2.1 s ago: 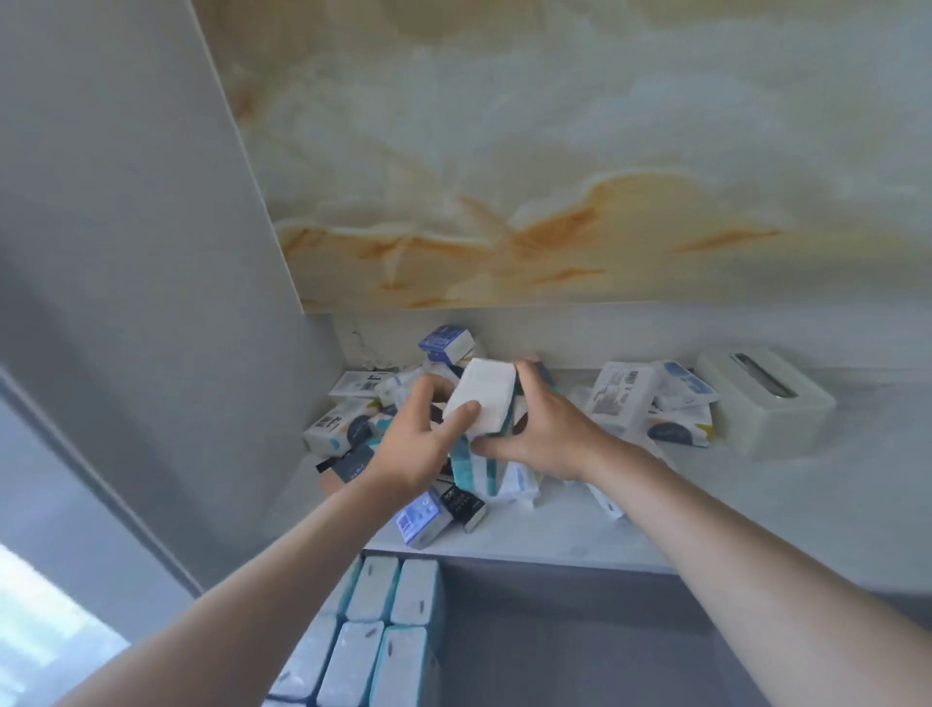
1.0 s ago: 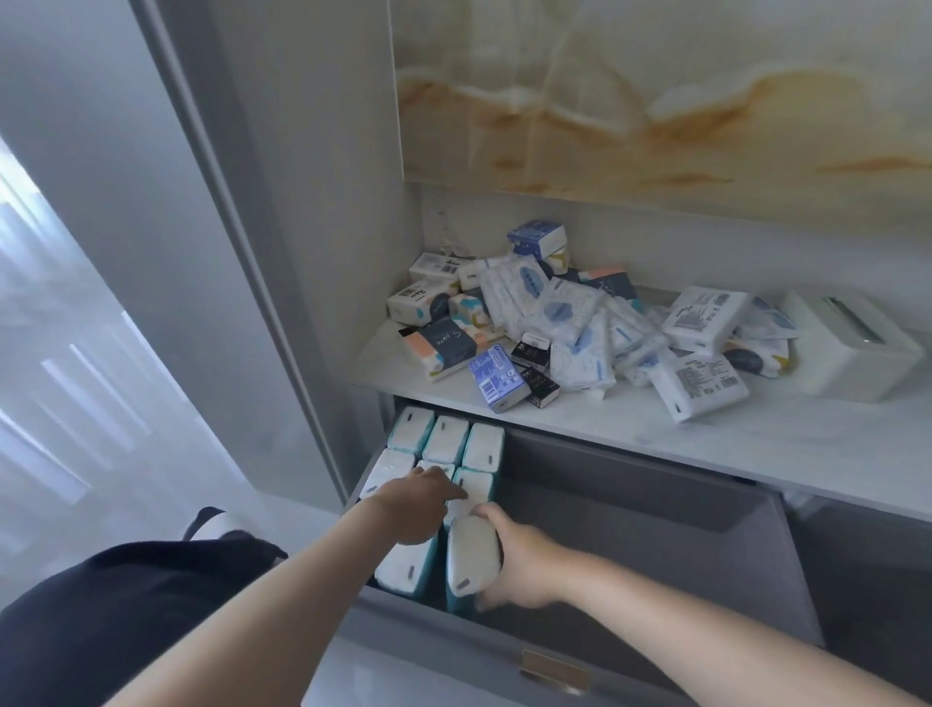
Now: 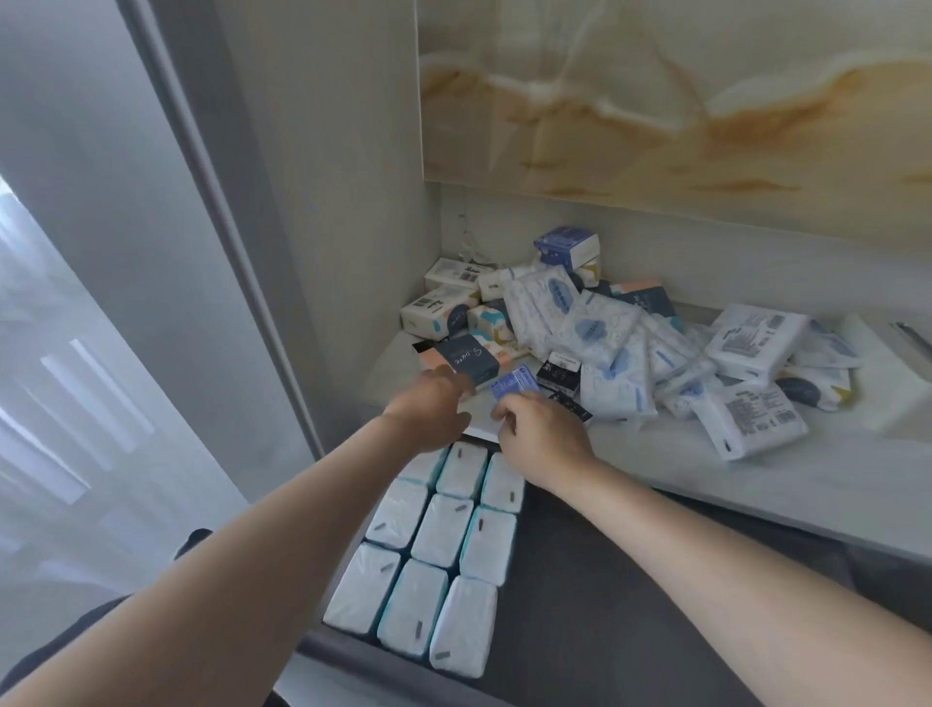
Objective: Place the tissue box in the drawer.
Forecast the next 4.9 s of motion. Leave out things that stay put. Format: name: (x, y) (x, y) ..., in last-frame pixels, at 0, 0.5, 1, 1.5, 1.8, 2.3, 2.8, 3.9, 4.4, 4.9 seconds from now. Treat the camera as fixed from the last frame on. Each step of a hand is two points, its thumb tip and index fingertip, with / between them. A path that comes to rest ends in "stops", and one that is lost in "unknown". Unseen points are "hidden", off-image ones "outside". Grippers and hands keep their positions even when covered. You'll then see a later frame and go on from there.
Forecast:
small navy and white tissue pack: (463, 359) (462, 356) (495, 391) (578, 520) (573, 516) (559, 504) (561, 502) (552, 495) stops
left hand: (467, 411)/(472, 384) (457, 383)/(437, 348) (476, 415)/(466, 377) (540, 567)/(539, 520) (531, 515)/(541, 489) (547, 539)/(548, 501) (555, 484)/(553, 480) (455, 338)/(441, 308) (461, 342)/(433, 309) (454, 321)/(427, 291)
right hand: (509, 420)/(496, 410) (508, 382)/(507, 353) (527, 376)/(518, 346) (597, 513)/(608, 515) (589, 531)/(583, 492) (566, 533)/(570, 517) (588, 500)/(571, 504) (496, 335)/(483, 316) (501, 326)/(481, 289) (512, 355)/(486, 321)

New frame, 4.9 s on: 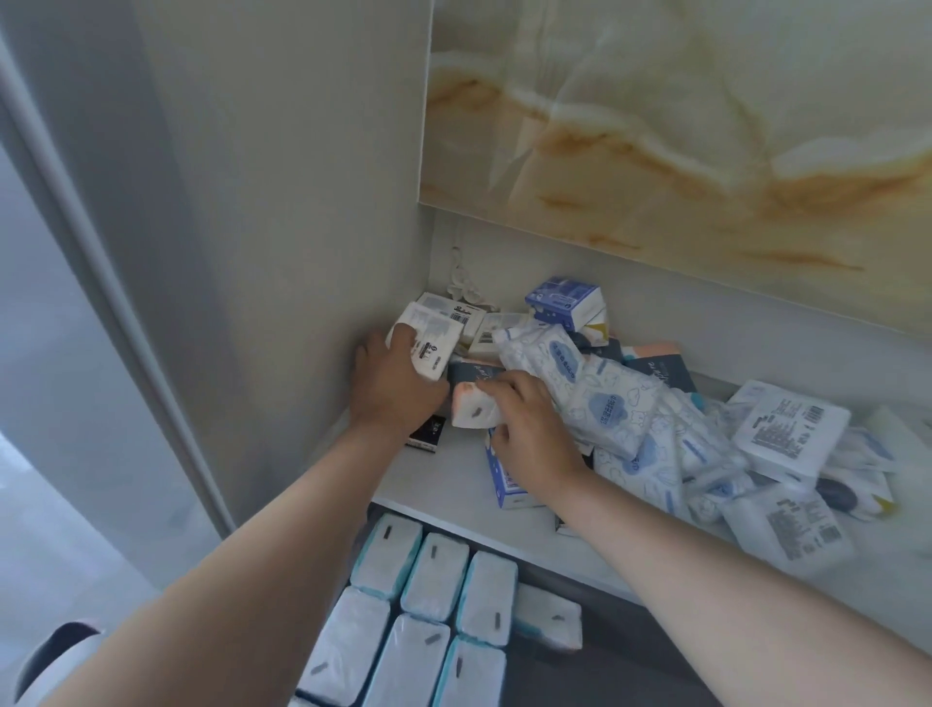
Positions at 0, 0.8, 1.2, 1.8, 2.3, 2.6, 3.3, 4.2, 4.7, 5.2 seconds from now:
small navy and white tissue pack: (476, 396) (603, 674) (568, 693) (531, 683) (538, 700) (540, 687) (542, 661) stops
small navy and white tissue pack: (425, 340) (493, 624) (473, 647) (462, 651) outside outside outside outside stops
small navy and white tissue pack: (855, 493) (855, 493) (855, 493) (855, 493) (855, 493) (855, 493) (855, 493) (855, 493) (855, 493) (824, 486)
white tissue pack with printed label: (789, 430) (789, 430) (789, 430) (789, 430) (789, 430) (789, 430) (789, 430) (789, 430) (789, 430) (807, 422)
left hand: (441, 381)/(411, 339) (525, 620)/(467, 559) outside/(437, 615) outside/(486, 551) (485, 706)/(490, 624) outside/(542, 655) outside/(544, 657) outside/(598, 645) (791, 516)/(796, 478) (818, 468)/(814, 408)
right hand: (512, 430)/(483, 385) (652, 671)/(605, 582) outside/(585, 643) (558, 704)/(575, 683) (579, 701)/(563, 659) outside/(559, 641) outside outside/(619, 675) (860, 518)/(837, 478) (833, 514)/(824, 464)

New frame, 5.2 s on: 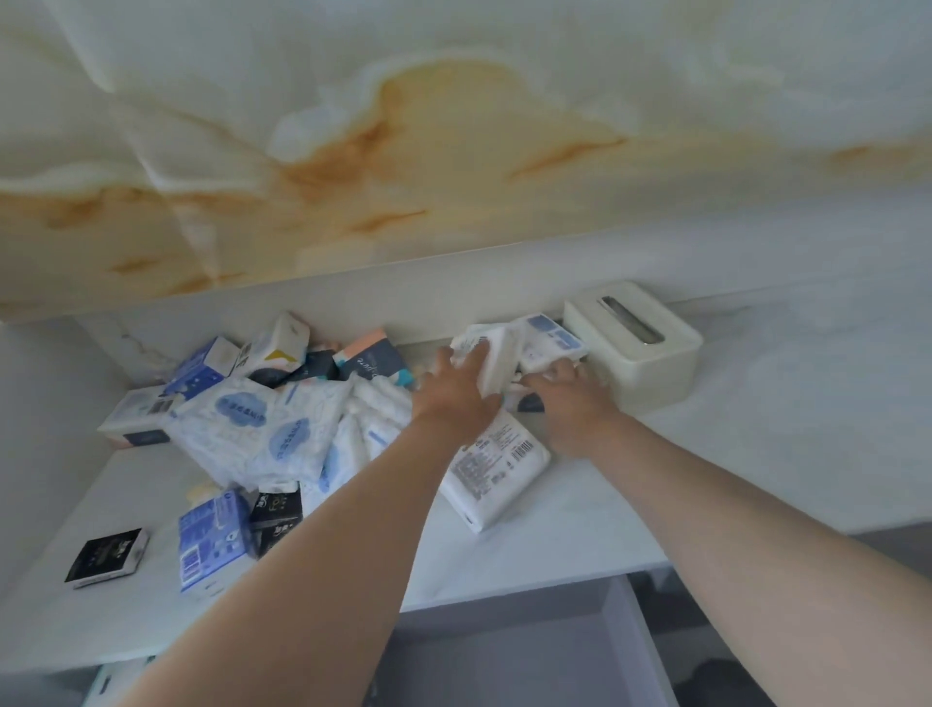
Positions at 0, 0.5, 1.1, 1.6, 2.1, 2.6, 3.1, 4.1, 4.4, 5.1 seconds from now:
small navy and white tissue pack: (533, 399) (526, 401) (532, 402) (457, 411) outside outside outside outside stops
white tissue pack with printed label: (488, 354) (451, 344) (446, 385) (452, 375) stops
small navy and white tissue pack: (373, 359) (373, 359) (373, 359) (373, 359) (373, 359) (373, 359) (373, 359) (373, 359) (373, 359) (351, 354)
left hand: (498, 395)/(482, 341) (443, 353)/(427, 343) (441, 379)/(422, 360) (456, 455)/(447, 387) outside/(238, 706) outside outside (216, 621)/(240, 588) (224, 421)/(237, 395) (282, 362)/(290, 335)
right hand: (538, 424)/(524, 381) (552, 430)/(538, 389) (531, 419)/(549, 375) (422, 440)/(452, 372) outside/(278, 673) outside outside (261, 582)/(258, 561) (326, 407)/(326, 387) (338, 379)/(356, 340)

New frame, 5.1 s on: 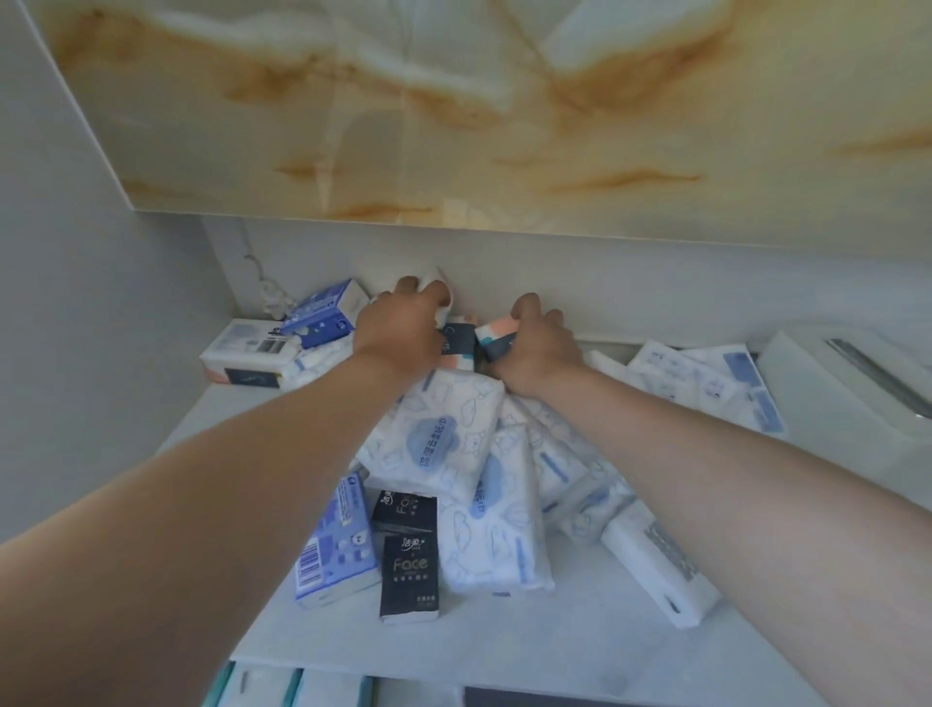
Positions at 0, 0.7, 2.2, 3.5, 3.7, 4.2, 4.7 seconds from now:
small navy and white tissue pack: (433, 296) (348, 356) outside outside outside outside outside
small navy and white tissue pack: (499, 337) (464, 399) outside outside outside outside outside
left hand: (428, 329)/(441, 299) (326, 424)/(337, 361) outside outside outside outside outside
right hand: (482, 363)/(512, 321) (473, 477)/(464, 309) outside outside outside outside outside

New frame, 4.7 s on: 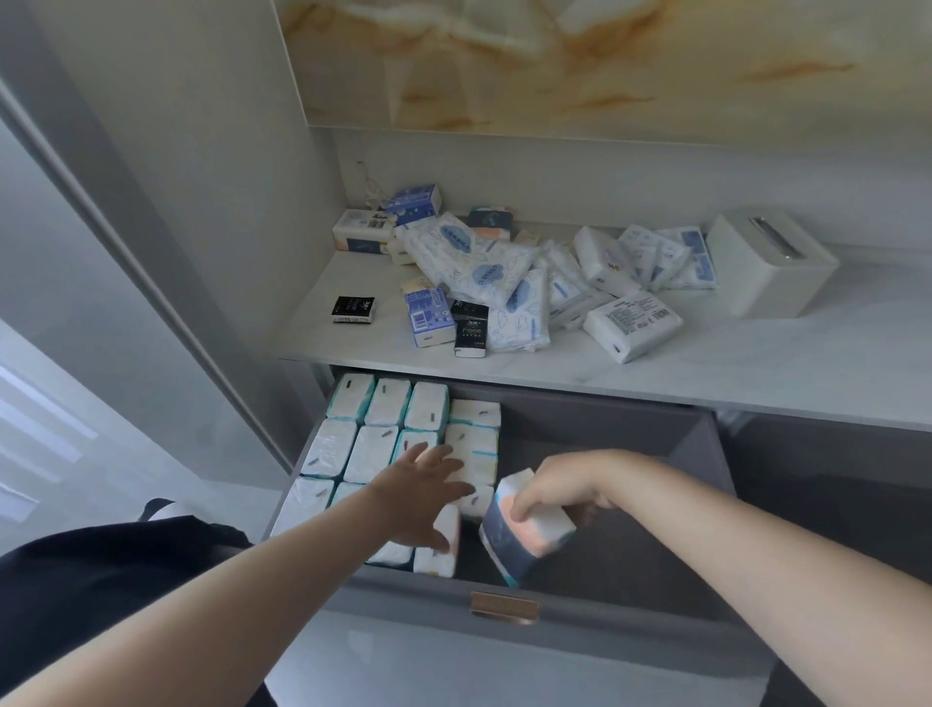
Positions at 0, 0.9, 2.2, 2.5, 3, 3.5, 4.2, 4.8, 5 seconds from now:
small navy and white tissue pack: (523, 528) (476, 545) (478, 553) stops
small navy and white tissue pack: (364, 230) (364, 230) (364, 230) (364, 230) (363, 220) (370, 243) (409, 300) (474, 472) (476, 493)
small navy and white tissue pack: (489, 223) (489, 223) (489, 223) (489, 223) (481, 216) (466, 213) (476, 287) (556, 439) (556, 462)
left hand: (454, 542)/(475, 478) (447, 539)/(474, 446) (454, 302)/(461, 283) (403, 239)/(405, 217) (380, 253)/(379, 219) (381, 270)/(356, 228) (418, 337)/(403, 265) (512, 456)/(487, 409) (509, 476)/(467, 428)
right hand: (514, 518)/(526, 508) (470, 536)/(516, 475) (490, 296)/(482, 280) (492, 234)/(479, 220) (463, 223)/(489, 214) (464, 232)/(469, 184) (470, 316)/(482, 257) (549, 438)/(543, 384) (551, 453)/(549, 407)

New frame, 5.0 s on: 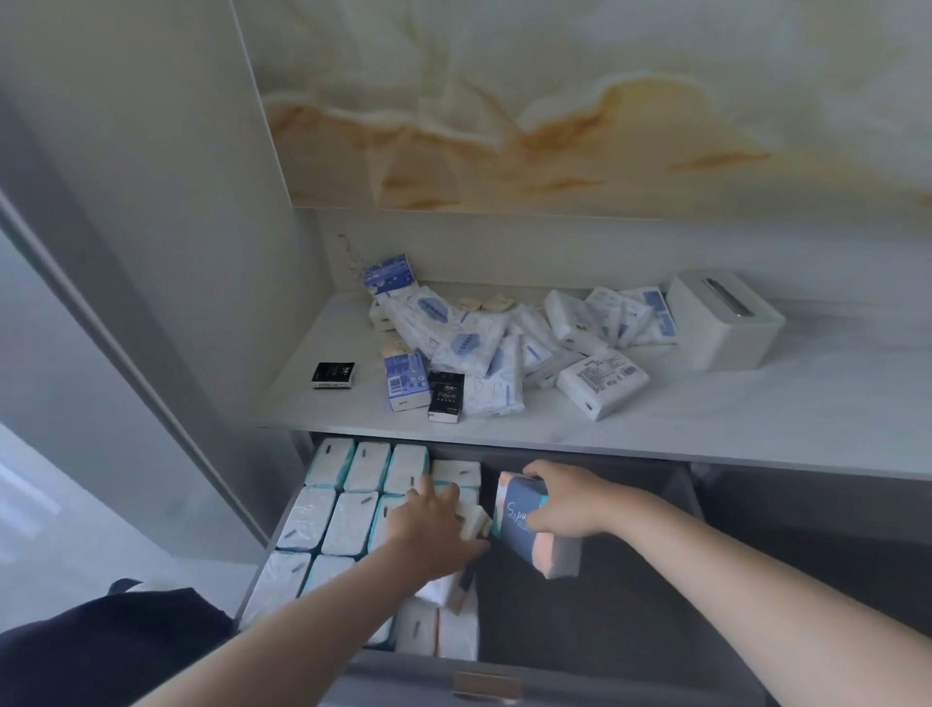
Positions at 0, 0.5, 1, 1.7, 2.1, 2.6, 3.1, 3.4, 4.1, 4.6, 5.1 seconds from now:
small navy and white tissue pack: (456, 561) (443, 581) (443, 581) (446, 569) (488, 532) (540, 575) (495, 558) (496, 545) (501, 538) (501, 538) hidden
small navy and white tissue pack: (534, 525) (516, 517) (536, 505) (496, 492) stops
left hand: (489, 542)/(447, 492) (513, 557)/(519, 465) (480, 548)/(485, 479) (457, 555)/(459, 516) (479, 523)/(481, 490) (479, 548)/(492, 502) (480, 590)/(491, 524) (475, 589)/(493, 511) (441, 443)/(450, 417) (378, 347)/(374, 322) (361, 338)/(340, 297)
right hand: (528, 517)/(525, 469) (493, 494)/(508, 493) (536, 512)/(548, 505) (495, 513)/(504, 506) (505, 481)/(501, 502) (536, 557)/(547, 556) (507, 566)/(512, 518) (496, 580)/(511, 492) (469, 442)/(464, 433) (393, 319)/(398, 284) (362, 341)/(360, 313)

